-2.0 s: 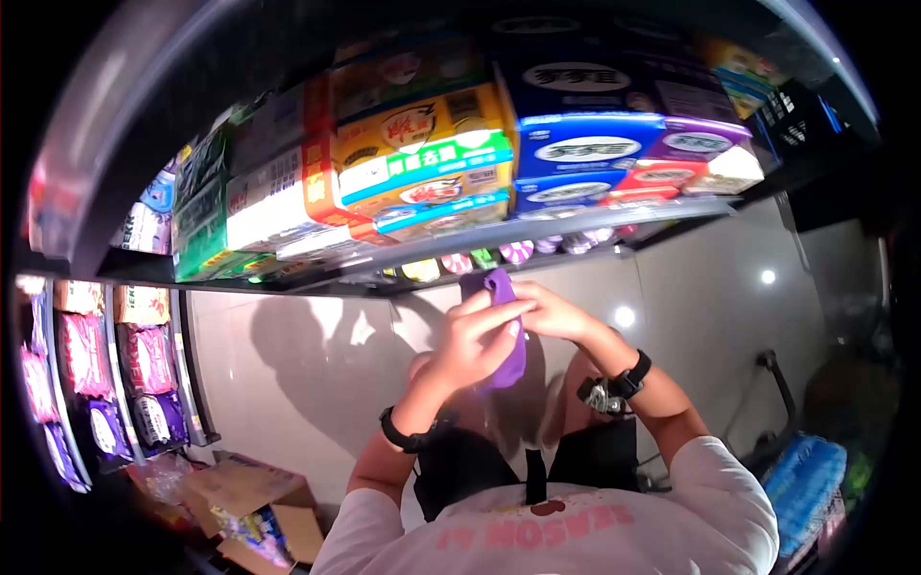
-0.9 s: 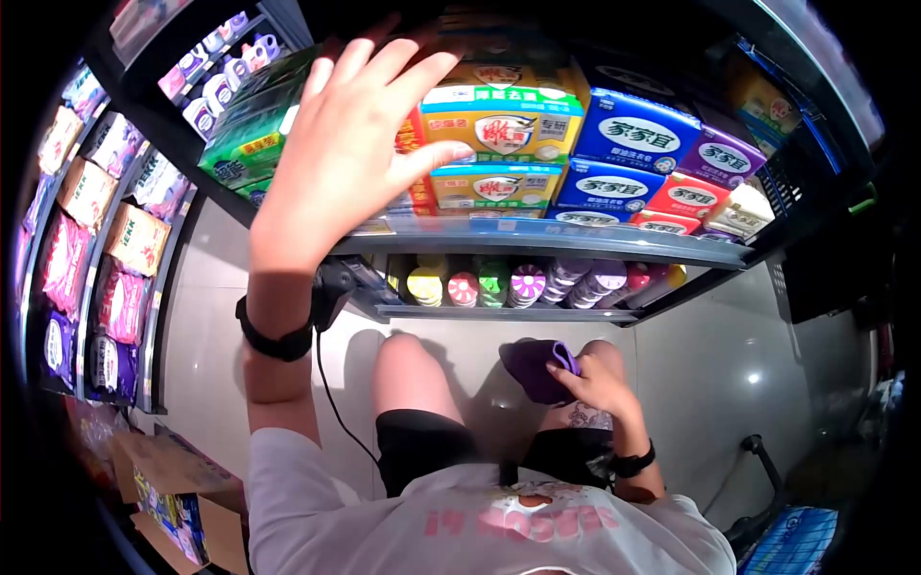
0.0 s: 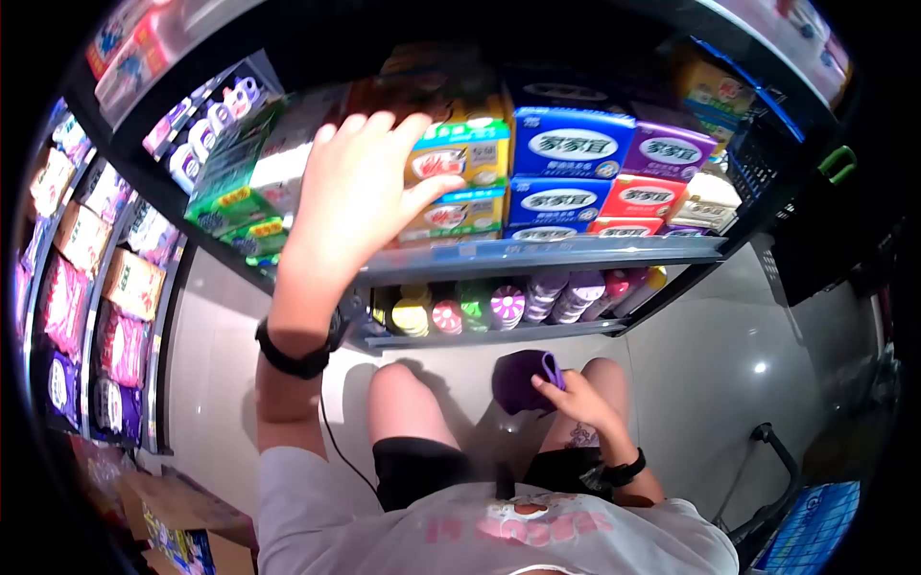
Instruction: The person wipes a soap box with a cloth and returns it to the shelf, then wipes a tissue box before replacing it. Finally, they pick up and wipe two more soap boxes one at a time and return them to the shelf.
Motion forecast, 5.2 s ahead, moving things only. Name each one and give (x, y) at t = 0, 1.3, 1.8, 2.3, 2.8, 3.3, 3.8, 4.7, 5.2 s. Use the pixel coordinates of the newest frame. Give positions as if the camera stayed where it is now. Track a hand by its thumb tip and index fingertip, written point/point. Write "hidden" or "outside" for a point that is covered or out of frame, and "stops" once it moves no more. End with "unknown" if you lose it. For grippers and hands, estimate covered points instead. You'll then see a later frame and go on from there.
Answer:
purple cloth: (525, 379) (555, 345) (529, 323) (532, 329) (533, 325) (530, 322) (550, 311) (541, 311) (546, 327)
yellow soap box: (459, 151) (499, 352) (502, 326) (506, 342) (500, 344) (509, 332) (514, 335) (517, 343) (509, 333)
left hand: (443, 176)/(416, 125) (499, 344)/(502, 334) (502, 318)/(513, 315) (501, 326)/(514, 328) (475, 318)/(508, 317) (507, 327)/(500, 299) (518, 344)/(495, 292) (514, 362)/(516, 318) (484, 320)/(488, 309)
right hand: (534, 382)/(546, 395) (601, 333)/(552, 322) (528, 314)/(532, 287) (534, 308)/(530, 300) (526, 329)/(514, 307) (532, 298)/(524, 298) (548, 311)/(534, 298) (539, 305)/(530, 294) (539, 304)/(521, 304)

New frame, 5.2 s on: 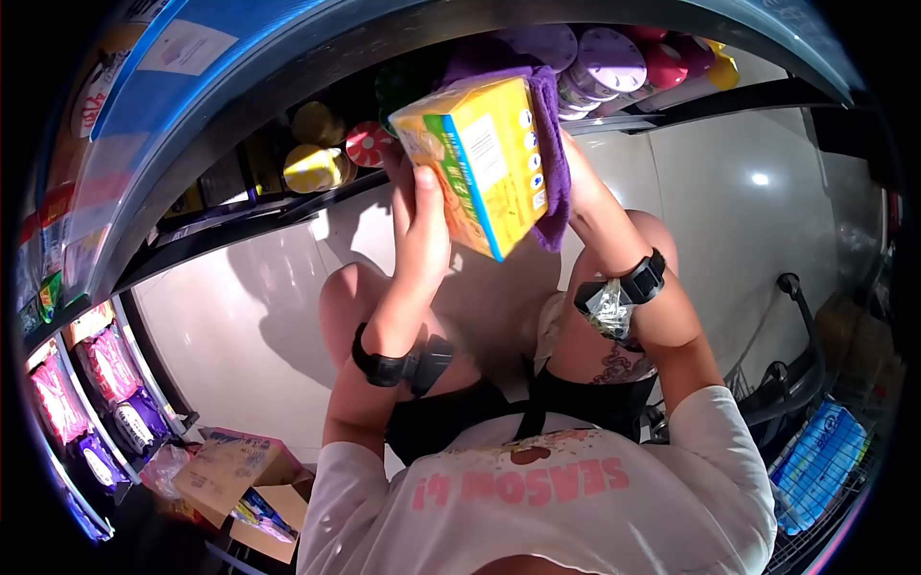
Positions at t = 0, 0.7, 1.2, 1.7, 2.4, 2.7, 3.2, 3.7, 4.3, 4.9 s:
purple cloth: (548, 151) (529, 145) (519, 168) (610, 233) (668, 202) (680, 235) (659, 276) (652, 284) (660, 249) (654, 239)
yellow soap box: (475, 165) (463, 177) (446, 182) (542, 221) (604, 182) (626, 197) (595, 214) (590, 220) (602, 178) (597, 164)
left hand: (410, 166)/(421, 133) (423, 168)/(437, 124) (431, 172)/(423, 119) (540, 197)/(548, 160) (593, 185)/(551, 117) (624, 232)/(579, 112) (575, 278)/(488, 98) (530, 288)/(507, 118) (559, 217)/(545, 140) (546, 191)/(543, 135)
right hand: (527, 108)/(488, 108) (511, 107)/(486, 107) (534, 105)/(479, 109) (656, 200)/(605, 179) (653, 199)/(641, 163) (693, 218)/(672, 184) (716, 239)/(681, 200) (702, 238)/(664, 198) (708, 200)/(654, 165) (704, 197)/(646, 152)

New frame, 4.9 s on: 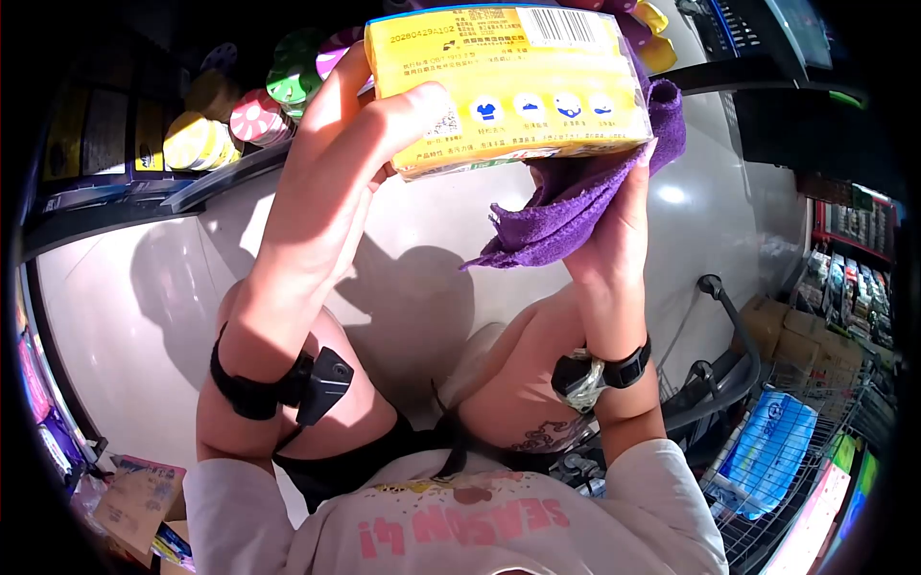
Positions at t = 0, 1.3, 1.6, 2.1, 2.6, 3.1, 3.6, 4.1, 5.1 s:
purple cloth: (583, 201) (573, 186) (566, 186) (571, 190) (568, 156) (544, 138) (599, 136) (607, 143) (483, 205)
yellow soap box: (509, 89) (476, 119) (475, 120) (476, 119) (477, 117) (458, 107) (444, 99) (465, 126) (465, 103)
left hand: (429, 89)/(437, 47) (375, 74)/(416, 76) (377, 81)/(414, 77) unknown
right hand: (650, 143)/(571, 100) (553, 164)/(556, 108) (570, 147)/(565, 103) (611, 139)/(579, 104) (505, 159)/(520, 113) (512, 129)/(519, 96) (664, 127)/(624, 88) (623, 150)/(598, 105) (464, 232)/(478, 169)

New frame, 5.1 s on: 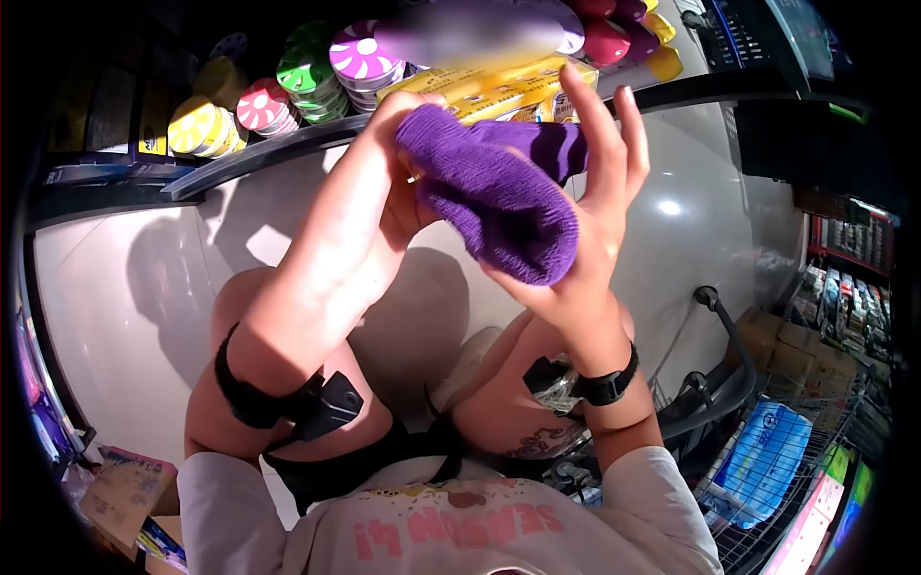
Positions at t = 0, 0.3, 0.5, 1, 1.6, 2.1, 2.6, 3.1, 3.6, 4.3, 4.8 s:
purple cloth: (497, 194) (593, 127) (588, 150) (632, 133) (630, 120) (577, 162) (606, 120) (549, 162) (633, 139) (602, 151) (633, 156)
yellow soap box: (482, 93) (467, 88) (495, 97) (496, 151) (486, 119) (438, 87) (505, 162) (428, 120) (498, 183) (481, 167) (486, 196)
left hand: (413, 91)/(455, 99) (458, 91)/(428, 69) (500, 146)/(438, 44) (408, 68)/(480, 85) (423, 74)/(487, 70) (417, 53)/(452, 52) (504, 97)/(487, 110) (388, 47)/(441, 65) (487, 86)/(494, 116) (450, 78)/(496, 97) (482, 63)/(505, 108)
right hand: (475, 221)/(493, 157) (600, 119)/(586, 89) (634, 108)/(571, 75) (559, 159)/(546, 112) (553, 162)/(564, 110) (528, 218)/(518, 185) (583, 129)/(567, 101) (495, 224)/(495, 156) (605, 153)/(596, 116) (582, 176)/(590, 135) (631, 159)/(640, 115)

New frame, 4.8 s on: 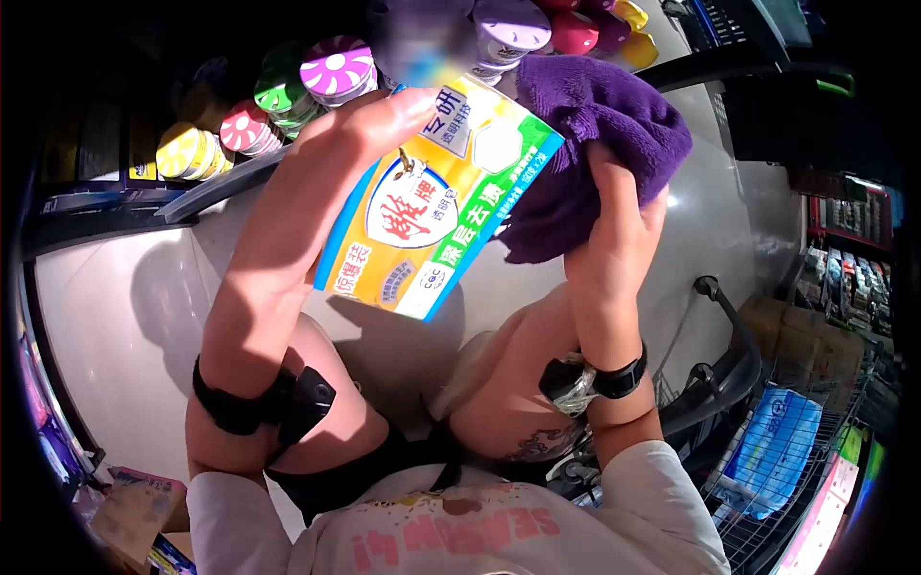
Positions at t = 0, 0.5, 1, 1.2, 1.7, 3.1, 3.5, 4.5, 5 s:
purple cloth: (597, 144) (400, 287) (415, 300) (549, 178) (581, 179) hidden hidden hidden hidden
yellow soap box: (436, 198) (432, 166) (446, 177) (427, 205) (466, 220) hidden hidden hidden hidden
left hand: (411, 67)/(454, 109) (431, 77)/(441, 102) (451, 99)/(464, 126) (432, 105)/(455, 140) (500, 259)/(468, 147) unknown
right hand: (594, 147)/(601, 100) (430, 310)/(398, 256) (439, 330)/(411, 267) (523, 233)/(525, 178) (535, 236)/(516, 143) unknown

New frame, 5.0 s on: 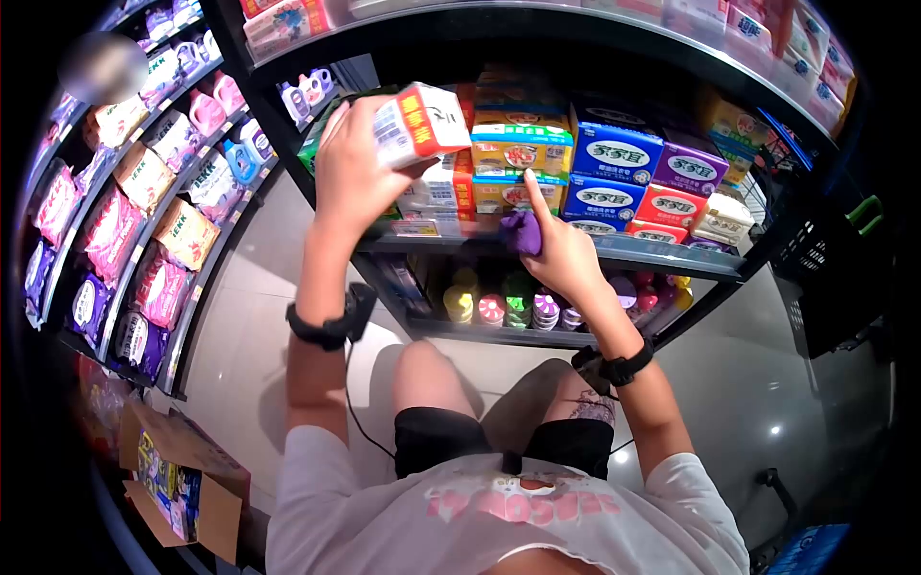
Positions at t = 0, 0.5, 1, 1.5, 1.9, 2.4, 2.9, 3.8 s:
purple cloth: (521, 233) (483, 305) (537, 293) (479, 287) (477, 358) (470, 323) (481, 380) (471, 378)
white soap box with red end: (412, 126) (418, 273) (466, 288) (455, 315) (449, 301) (432, 314) (442, 314) (423, 317)
left hand: (428, 162)/(392, 115) (425, 273)/(425, 256) (424, 293)/(465, 263) (443, 303)/(449, 274) (420, 309)/(441, 259) (409, 314)/(421, 264) (395, 309)/(447, 275) (371, 353)/(409, 288)
right hand: (530, 254)/(534, 174) (472, 321)/(480, 255) (508, 304)/(538, 264) (476, 324)/(470, 276) (482, 380)/(468, 353) (472, 342)/(457, 307) (479, 390)/(469, 373) (455, 385)/(462, 353)

